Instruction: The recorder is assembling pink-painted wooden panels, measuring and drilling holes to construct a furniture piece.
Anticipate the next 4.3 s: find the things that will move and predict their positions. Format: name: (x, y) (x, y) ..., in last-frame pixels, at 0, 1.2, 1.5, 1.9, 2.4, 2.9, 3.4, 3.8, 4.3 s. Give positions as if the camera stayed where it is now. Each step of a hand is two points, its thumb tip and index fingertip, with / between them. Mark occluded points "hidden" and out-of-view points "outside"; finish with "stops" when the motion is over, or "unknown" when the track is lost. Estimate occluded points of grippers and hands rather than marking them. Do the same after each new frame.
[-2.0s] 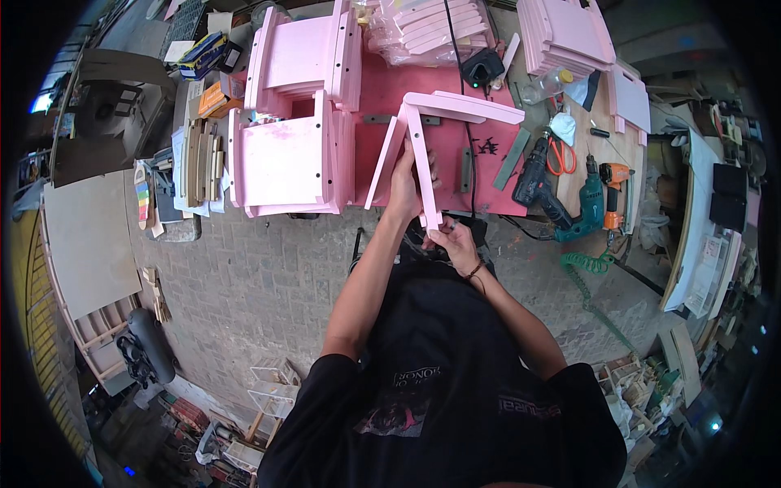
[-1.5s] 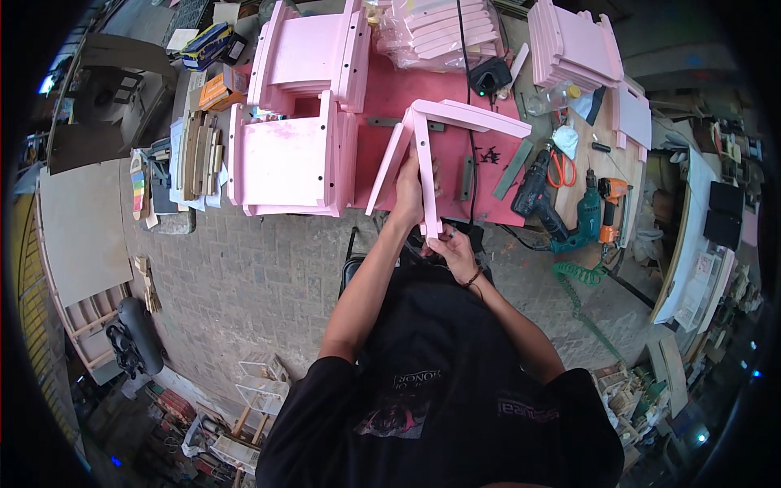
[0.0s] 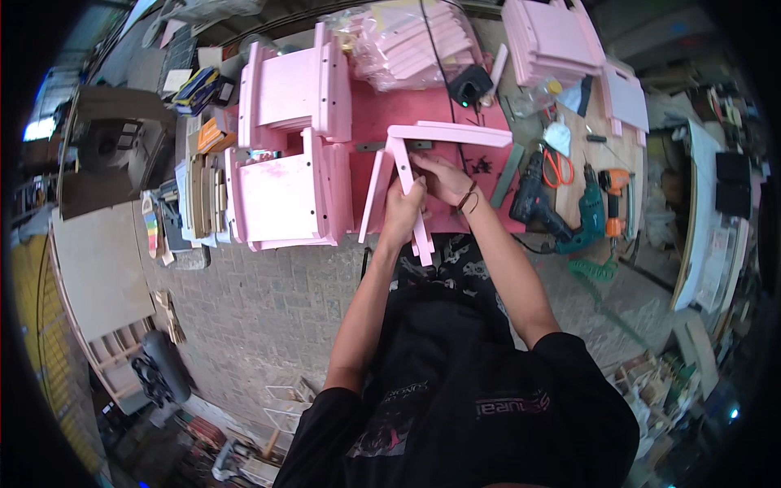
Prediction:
pink wooden panel assembly: (402, 160) (416, 156) (418, 153) (415, 153) (402, 156) (405, 156) (407, 153) (412, 153) (418, 150)
left hand: (423, 179)/(422, 185) (441, 181)/(434, 176) (445, 184)/(436, 174) (439, 184)/(427, 176) (421, 179)/(421, 179) (425, 173)/(423, 184) (425, 167)/(424, 183) (431, 167)/(431, 179) (437, 169)/(440, 173)
right hand: (417, 156)/(405, 159) (412, 173)/(433, 164) (412, 170)/(430, 165) (408, 168)/(428, 168) (401, 175)/(420, 167) (513, 187)/(518, 182) (509, 177)/(512, 175) (458, 179)/(466, 174) (428, 164)/(425, 153)

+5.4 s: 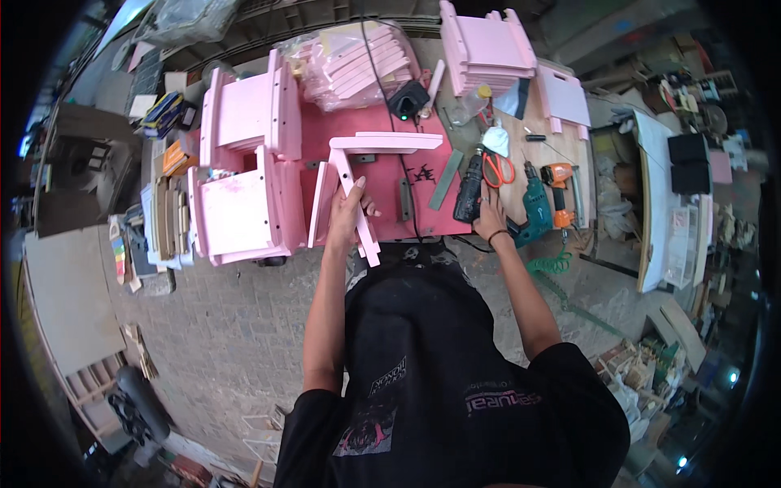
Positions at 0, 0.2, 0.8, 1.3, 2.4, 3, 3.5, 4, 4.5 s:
pink wooden panel assembly: (343, 167) (344, 168) (357, 167) (365, 161) (368, 161) (373, 161) stops
black cordless drill: (471, 195) (471, 197) (483, 194) (470, 172) (438, 165) (450, 155) (439, 159) (448, 156) (450, 156)
left hand: (361, 177)/(360, 195) (363, 179)/(362, 193) (375, 177)/(374, 187) (382, 173)/(388, 175) (387, 173)/(391, 176) (392, 174)/(393, 170) (389, 171)/(394, 174) (395, 174)/(396, 170) (393, 173)/(397, 177)
right hand: (479, 218)/(488, 179) (479, 219)/(487, 179) (460, 230)/(461, 204) (442, 218)/(440, 186) (409, 210)/(407, 185) (407, 204)/(415, 180) (395, 210)/(398, 180) (409, 210)/(403, 183) (411, 209)/(406, 182)

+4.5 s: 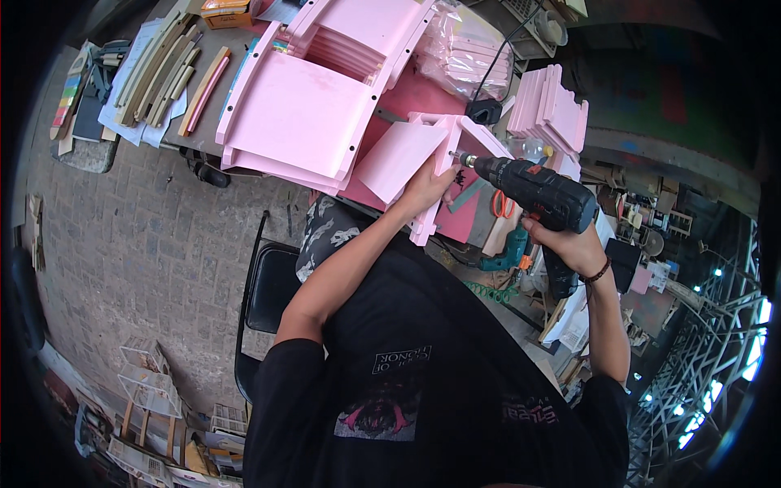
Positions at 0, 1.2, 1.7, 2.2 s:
pink wooden panel assembly: (444, 146) (430, 146) (425, 140) (424, 141)
black cordless drill: (547, 196) (477, 208) (468, 199) (482, 213)
left hand: (457, 167)/(455, 172) (408, 238)/(396, 225) (398, 222)/(390, 220) (406, 222)/(391, 220)
right hand: (527, 224)/(531, 203) (468, 220)/(492, 193) (460, 213)/(479, 185) (476, 215)/(501, 189)

